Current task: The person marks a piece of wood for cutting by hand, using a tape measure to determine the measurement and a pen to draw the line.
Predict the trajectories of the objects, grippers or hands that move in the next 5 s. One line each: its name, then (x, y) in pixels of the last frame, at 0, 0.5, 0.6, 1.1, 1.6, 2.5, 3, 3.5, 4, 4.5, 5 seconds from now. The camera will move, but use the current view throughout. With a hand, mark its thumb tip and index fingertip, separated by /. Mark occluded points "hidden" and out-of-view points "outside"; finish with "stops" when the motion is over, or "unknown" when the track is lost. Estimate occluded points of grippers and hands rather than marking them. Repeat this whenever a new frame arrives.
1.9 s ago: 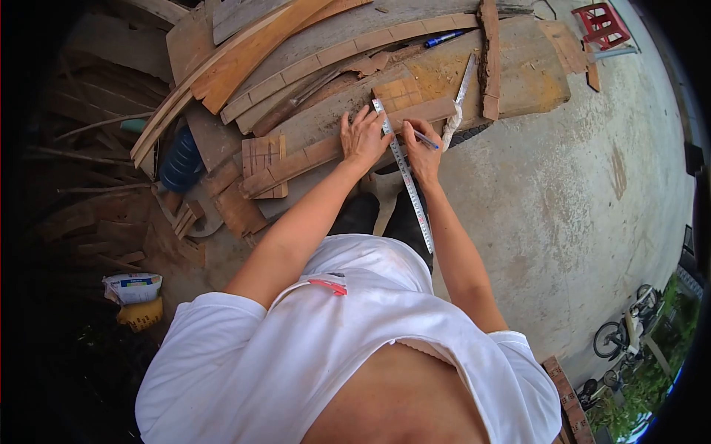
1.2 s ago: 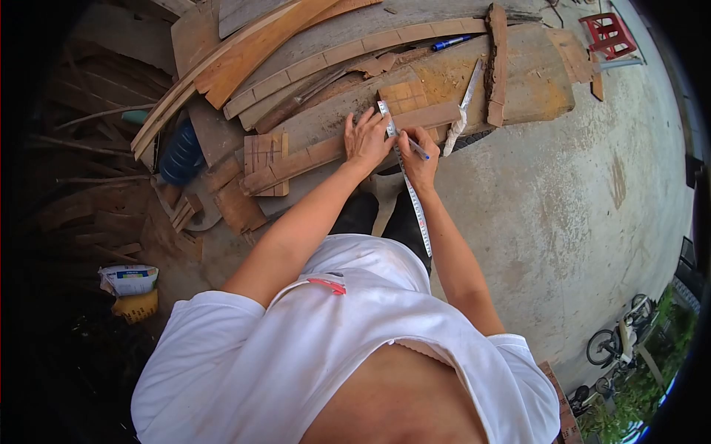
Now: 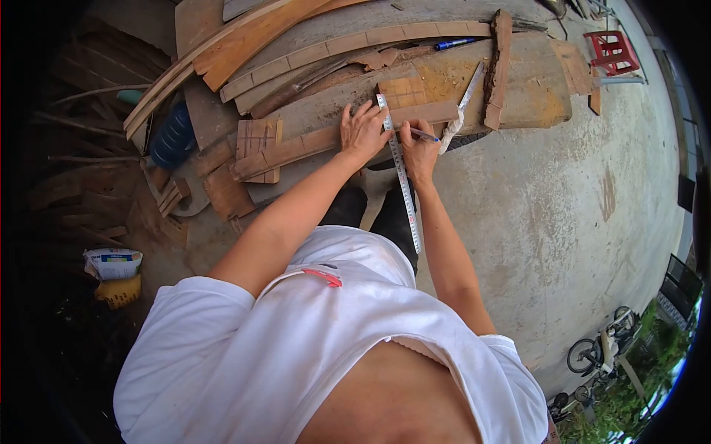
white measuring tape strip: (401, 173) (403, 173) (402, 173) (402, 173) (435, 159) stops
ballpoint pen with blue end: (422, 134) (417, 136) (417, 129) (424, 165) (440, 167) (446, 164) (467, 129) (457, 125) (455, 128) (457, 136) (458, 141)
left hand: (389, 133)/(386, 109) (389, 132)/(385, 109) (390, 133)/(387, 109) (389, 133)/(385, 109) (431, 125)/(427, 102) stops
right hand: (404, 122)/(407, 125) (402, 122)/(405, 123) (401, 121)/(405, 122) (411, 150)/(410, 150) (438, 152)/(439, 148) (442, 149)/(443, 147) (455, 110)/(451, 112) (446, 108)/(445, 109) (445, 112)/(445, 111) (446, 120)/(446, 118) (448, 122)/(447, 122)

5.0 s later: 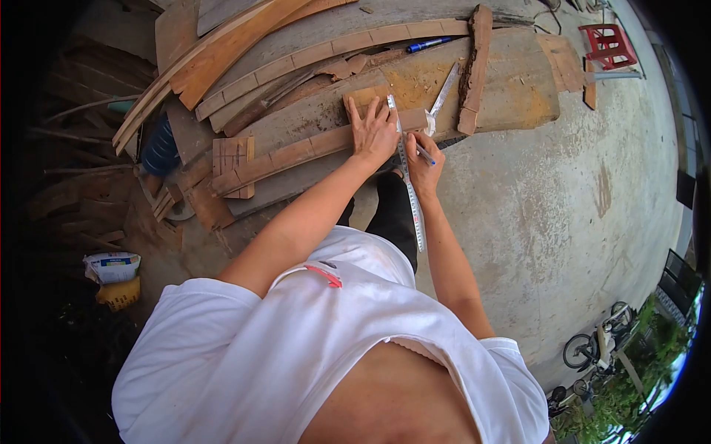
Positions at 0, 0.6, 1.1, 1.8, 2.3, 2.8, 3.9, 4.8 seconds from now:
white measuring tape strip: (407, 173) (408, 174) (408, 174) (408, 174) (408, 174) (432, 174) (372, 191) (290, 169)
ballpoint pen with blue end: (423, 153) (420, 130) (420, 131) (421, 127) (426, 181) (436, 201) (383, 217) (284, 176)
right hand: (412, 134)/(411, 133) (407, 115)/(407, 115) (408, 118)/(409, 118) (407, 113)/(409, 114) (415, 164)/(412, 168) (435, 180)/(432, 181) (374, 195)/(378, 193) (274, 187)/(273, 175)

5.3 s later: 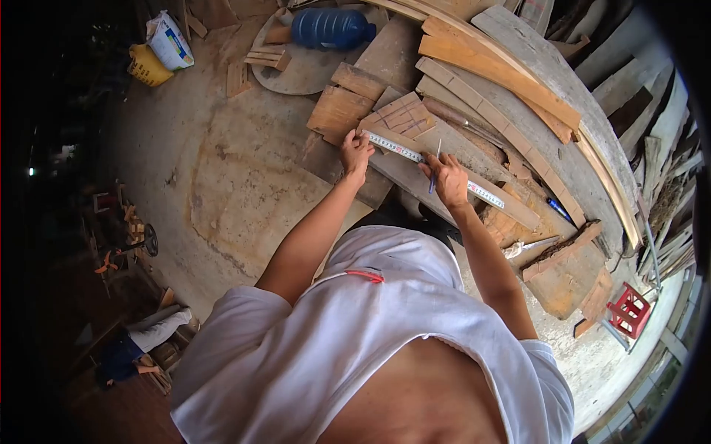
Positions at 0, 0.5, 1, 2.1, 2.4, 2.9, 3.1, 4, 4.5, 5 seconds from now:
white measuring tape strip: (434, 165) (430, 161) (426, 160) (426, 157) (427, 158) (427, 158) (428, 157) (433, 158) (459, 179) (460, 179)
ballpoint pen with blue end: (434, 166) (430, 162) (437, 161) (422, 151) (421, 151) (421, 151) (422, 153) (437, 178) (462, 202) (462, 200)
left hand: (364, 135)/(358, 131) (367, 133)/(367, 135) (368, 132)/(369, 136) (367, 132)/(368, 137) (367, 132)/(368, 137) (366, 132)/(368, 138) (367, 132)/(368, 137) (370, 132)/(361, 141) (405, 150)/(381, 152) (405, 146)/(383, 149)
right hand: (422, 166)/(426, 155) (417, 161)/(420, 149) (422, 144)/(425, 134) (403, 144)/(404, 145) (403, 143)/(405, 142) (403, 143)/(405, 142) (403, 142)/(404, 139) (434, 166)/(430, 157) (461, 191)/(457, 180) (461, 189)/(457, 180)

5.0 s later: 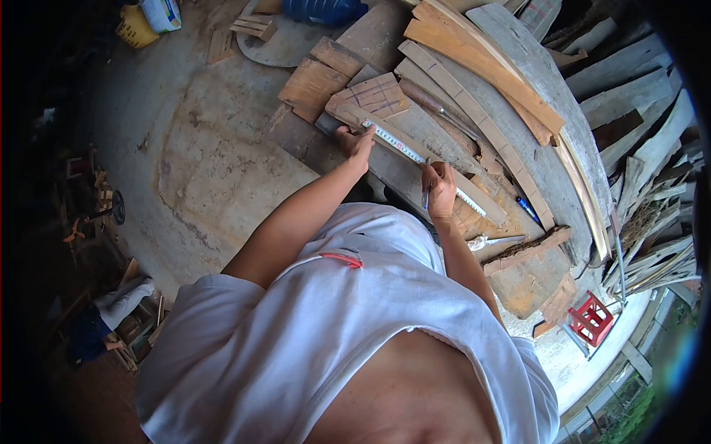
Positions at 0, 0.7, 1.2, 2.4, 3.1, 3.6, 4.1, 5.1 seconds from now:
white measuring tape strip: (428, 165) (429, 165) (428, 165) (427, 163) (427, 164) (427, 164) (444, 171) (460, 184)
ballpoint pen with blue end: (427, 186) (427, 186) (442, 175) (429, 155) (431, 154) (437, 180) (447, 188) (461, 201)
right hand: (428, 176)/(424, 165) (428, 176)/(425, 164) (431, 156)/(435, 149) (411, 143)/(411, 143) (411, 140)/(412, 142) (427, 160)/(432, 152) (448, 180)/(446, 175) (462, 197)/(462, 188)

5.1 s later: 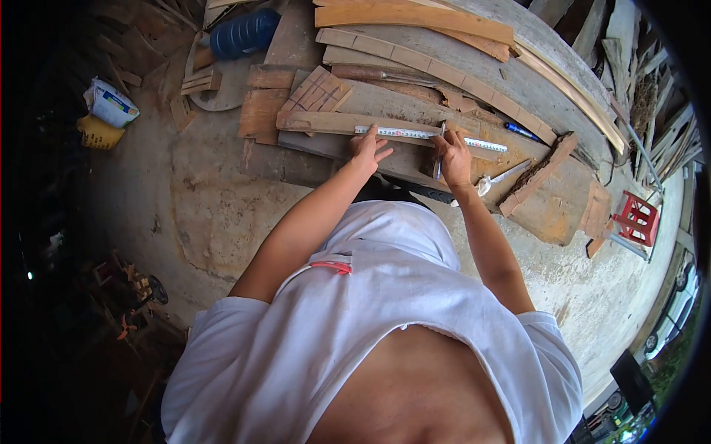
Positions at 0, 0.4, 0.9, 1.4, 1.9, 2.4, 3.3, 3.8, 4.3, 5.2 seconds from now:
ballpoint pen with blue end: (440, 152) (441, 152) (441, 153) (446, 140) (432, 135) (429, 135) (458, 138) (472, 148) stops
right hand: (439, 147)/(435, 139) (440, 148)/(436, 141) (440, 149)/(435, 141) (428, 123)/(425, 124) (412, 123)/(414, 127) (409, 122)/(411, 124) (441, 120)/(439, 123) (455, 134)/(454, 137) stops

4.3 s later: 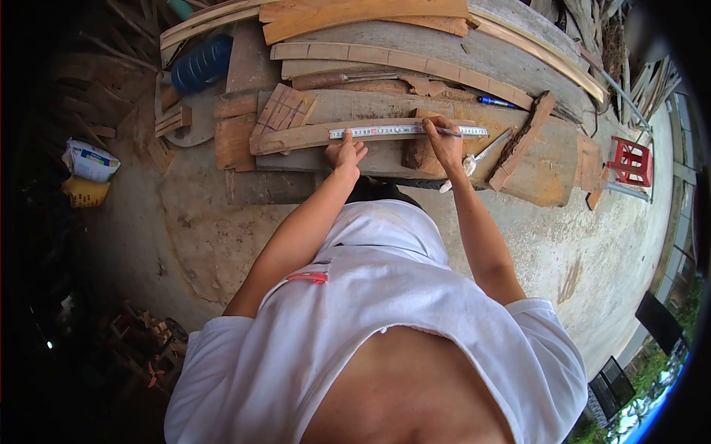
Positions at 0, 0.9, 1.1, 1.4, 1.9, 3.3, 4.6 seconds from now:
white measuring tape strip: (410, 129) (410, 129) (409, 129) (411, 128) (409, 129) (409, 129) (370, 165)
ballpoint pen with blue end: (446, 131) (444, 132) (443, 131) (469, 131) (486, 140) (480, 136) (425, 189)
left hand: (350, 129)/(353, 137) (350, 128)/(353, 136) (350, 128)/(352, 136) (351, 128)/(352, 137) (347, 129)/(350, 138) (348, 129)/(349, 138) (320, 153)/(318, 155)
right hand: (426, 120)/(427, 123) (425, 122)/(426, 123) (426, 120)/(426, 122) (450, 114)/(447, 116) (470, 126)/(467, 127) (465, 123)/(464, 125) (419, 178)/(418, 175)

